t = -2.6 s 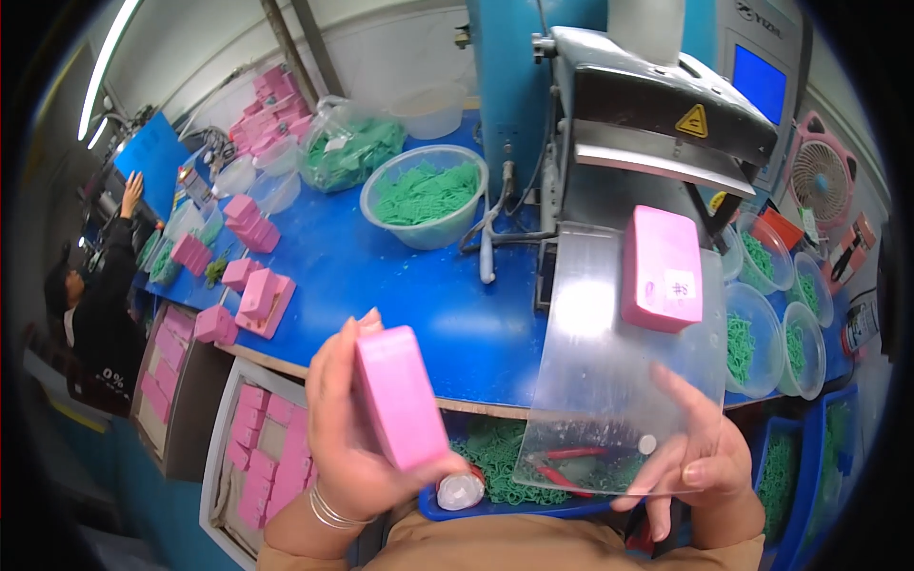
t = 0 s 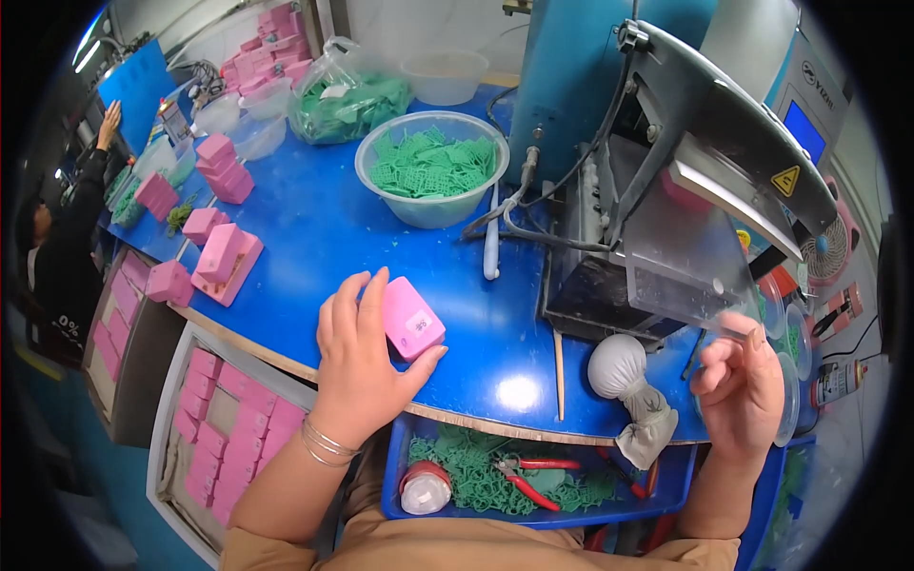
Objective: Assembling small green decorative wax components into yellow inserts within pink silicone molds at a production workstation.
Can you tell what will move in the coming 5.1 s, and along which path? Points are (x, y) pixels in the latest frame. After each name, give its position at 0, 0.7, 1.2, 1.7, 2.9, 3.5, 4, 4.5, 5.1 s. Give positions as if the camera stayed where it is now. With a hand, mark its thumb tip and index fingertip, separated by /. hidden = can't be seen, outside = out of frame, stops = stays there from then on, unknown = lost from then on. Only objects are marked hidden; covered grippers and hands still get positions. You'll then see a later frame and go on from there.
pink silicone mold with small label: (411, 317) (223, 381) (225, 386) stops
pink split silicone mold with round hole: hidden (192, 436) (192, 436) (198, 441) (430, 500) (452, 472) (505, 519) (445, 473) (458, 482)
pink and yellow mold insert: hidden hidden hidden hidden (477, 501) (525, 393) stops
green wax ring: hidden hidden hidden hidden hidden hidden hidden (445, 435) (486, 477)
left hand: (430, 352)/(389, 277) (292, 389)/(229, 360) (236, 406)/(227, 400) (226, 441)/(203, 424) (468, 514)/(443, 491) (475, 497)/(477, 422) (463, 543)/(495, 436) (382, 389)/(468, 448) (412, 421)/(474, 427)

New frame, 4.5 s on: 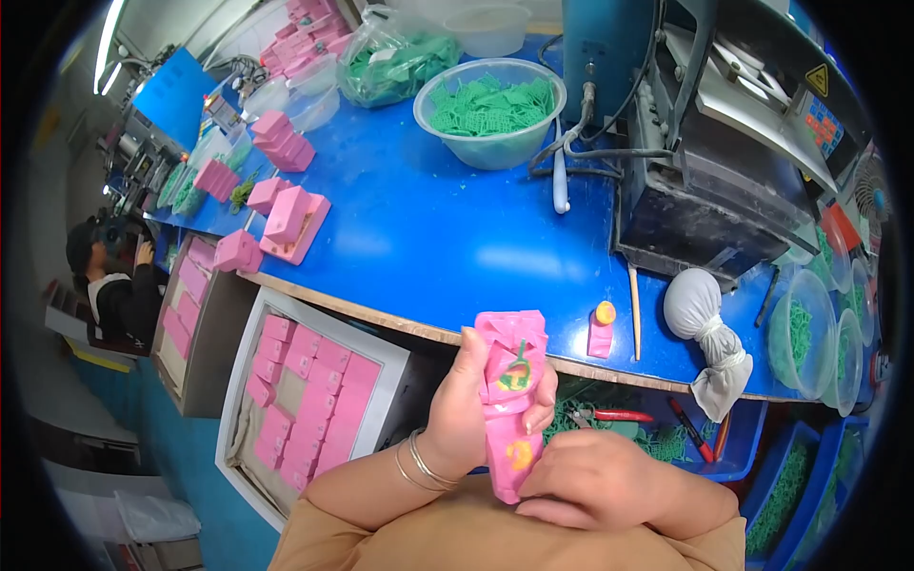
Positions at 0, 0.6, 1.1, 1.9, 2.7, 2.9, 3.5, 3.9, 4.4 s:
pink split silicone mold with round hole: (511, 400) (526, 413) (529, 412) (546, 403) (542, 431) (540, 428) (539, 403) (482, 299) (482, 286)
green wax ring: (516, 373) (556, 419) (538, 409) hidden (541, 424) (547, 422) (559, 423) (604, 350) (565, 390)
left hand: (450, 325)/(538, 387) (481, 356)/(545, 367) (477, 342)/(556, 376) (561, 428)/(559, 384) (520, 393)/(557, 362) (515, 389)/(560, 362) (554, 463)/(540, 384) (504, 322)/(465, 293) (566, 423)/(574, 386)
right hand: (531, 506)/(535, 484) (555, 433)/(551, 414) (572, 398)/(571, 386) (537, 457)/(547, 434) (556, 439)/(552, 420) (556, 437)/(557, 414) (570, 438)/(571, 419) (626, 377)/(604, 345) (582, 420)/(579, 361)

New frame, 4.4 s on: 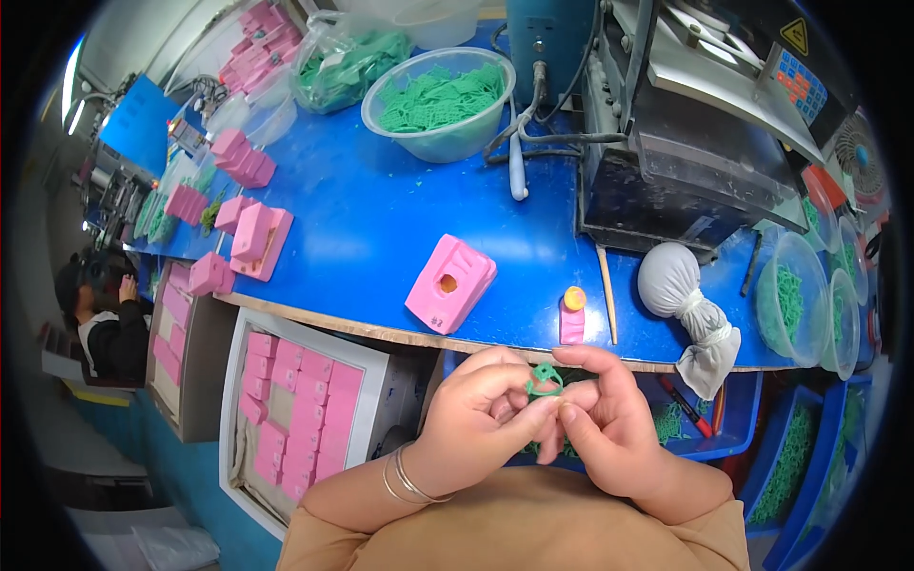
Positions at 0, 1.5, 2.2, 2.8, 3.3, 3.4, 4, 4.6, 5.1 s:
green wax ring: (544, 383) (559, 423) (522, 408) (533, 413) (537, 415) (539, 417) (547, 427) stops
wooden swab stick: (607, 294) (607, 294) (604, 293) (673, 377) (664, 414) (661, 429) (643, 443) (638, 445) (633, 444)
left hand: (548, 416)/(552, 378) (532, 431)/(547, 415) (528, 416)/(512, 400) (532, 412)/(549, 397) (533, 421)/(555, 381) (534, 423)/(559, 382) (524, 431)/(561, 393) stops
right hand: (565, 412)/(556, 351) (566, 423)/(569, 410) (604, 375)/(610, 330) (703, 404)/(724, 395) (619, 392)/(618, 377) (606, 423)/(605, 401) (573, 431)/(597, 425) (569, 434)/(591, 424) (568, 434)/(582, 425)

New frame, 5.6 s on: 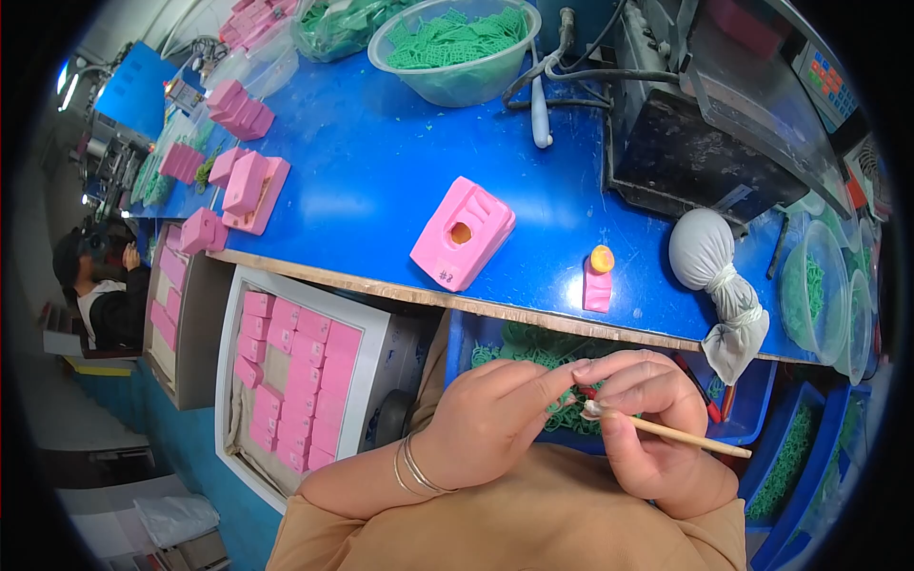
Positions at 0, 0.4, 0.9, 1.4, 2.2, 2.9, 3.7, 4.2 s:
pink split silicone mold with round hole: (463, 233) (463, 233) (463, 233) (463, 233) (463, 233) (463, 233) (460, 237) (432, 249)
green wax ring: (563, 404) (562, 403) (563, 401) (565, 398) (547, 382) (545, 365) (778, 316) (857, 281)
wooden swab stick: (668, 433) (662, 434) (665, 439) (661, 462) (662, 298) (646, 267) stops
right hand: (591, 413)/(614, 405) (588, 416)/(608, 408) (592, 416)/(611, 411) (588, 427)/(612, 420) (648, 342)/(662, 305) (560, 408)/(569, 402) (855, 340)/(854, 343) (859, 315)/(861, 315)

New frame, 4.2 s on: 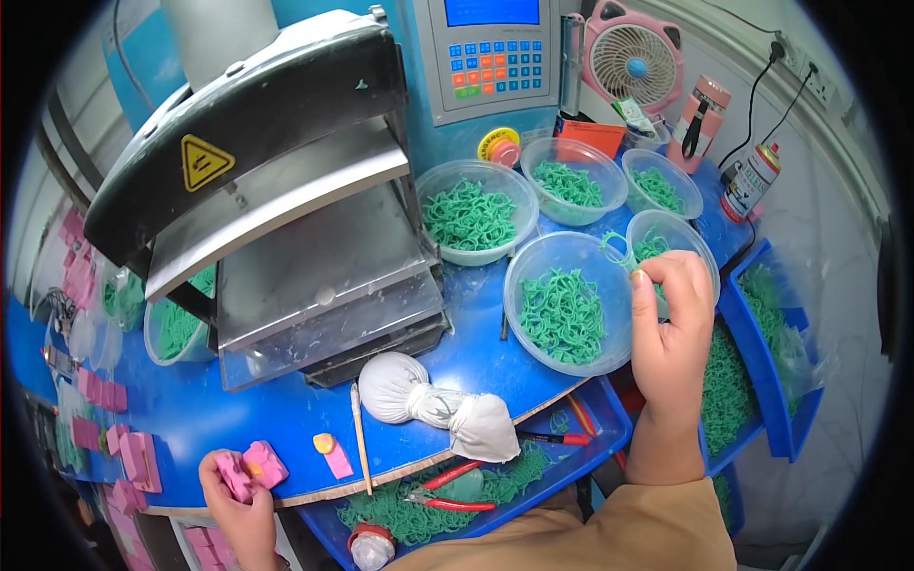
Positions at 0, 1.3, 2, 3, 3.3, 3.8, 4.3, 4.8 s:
pink split silicone mold with round hole: (250, 470) (278, 530) (335, 551) (359, 562) (342, 539) (342, 539) outside (385, 569)
pink and yellow mold insert: (333, 454) (333, 454) (333, 454) (314, 465) (316, 465) (338, 537) (358, 565) (350, 550)
white cloth powder pouch: (433, 404) (433, 404) (332, 523) (400, 431) stops
left hand: (249, 484)/(229, 455) (273, 524)/(277, 507) (283, 504)/(328, 494) (360, 552)/(341, 522) (334, 539)/(315, 514) (335, 539)/(312, 520) (383, 558)/(363, 536) (394, 563)/(375, 543)
right hand: (642, 277)/(647, 274) outside/(358, 551) (398, 530)/(366, 534) (346, 468)/(334, 461) (348, 461)/(332, 448) (374, 535)/(353, 522) outside/(369, 537) (364, 564)/(373, 529)

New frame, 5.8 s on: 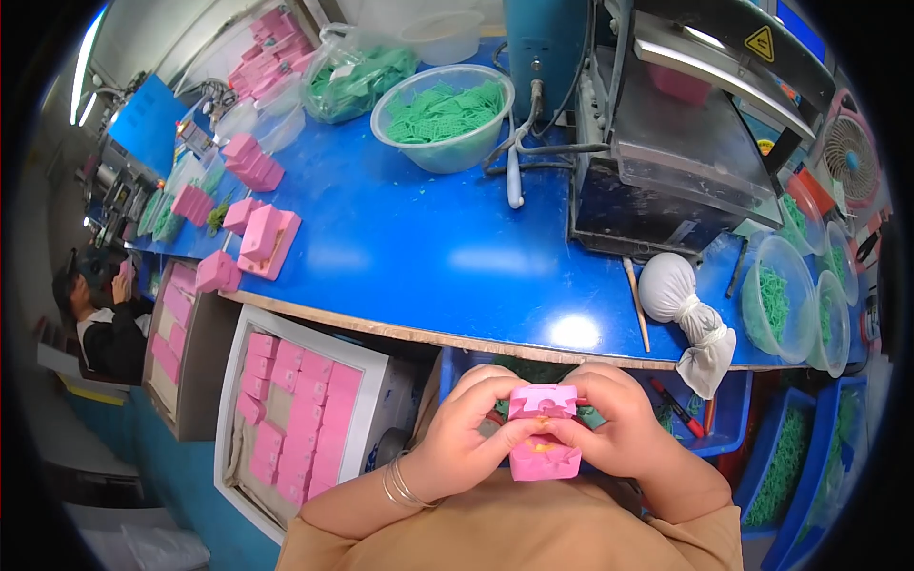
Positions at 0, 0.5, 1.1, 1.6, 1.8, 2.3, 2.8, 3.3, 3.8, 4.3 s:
pink silicone mold with large white label: (678, 83) (678, 83) (678, 83) (678, 83) (678, 83) (678, 83) (678, 83) (678, 83) (705, 114) hidden
clear plastic plate: (690, 157) (690, 157) (690, 157) (690, 157) (690, 157) (690, 157) (690, 157) (690, 157) (696, 206) (562, 387)
pink split silicone mold with round hole: (544, 431) (528, 436) (539, 437) (542, 421) (542, 422) (535, 405) (536, 413) (506, 380) (467, 309) (547, 382)
left hand: (528, 425)/(530, 397) (525, 403)/(529, 377) (542, 417)/(554, 375) (529, 411)/(545, 368) (526, 413)/(541, 375) (536, 435)/(546, 367) (527, 441)/(545, 386) (517, 425)/(494, 316) (485, 349)/(453, 261) (555, 430)/(539, 304)
right hand: (547, 432)/(554, 400) (525, 442)/(530, 420) (531, 436)/(529, 417) (548, 413)/(548, 388) (553, 413)/(554, 390) (545, 431)/(565, 399) (540, 435)/(554, 390) (666, 340)/(638, 283) (774, 282)/(719, 283) (609, 458)/(565, 388)

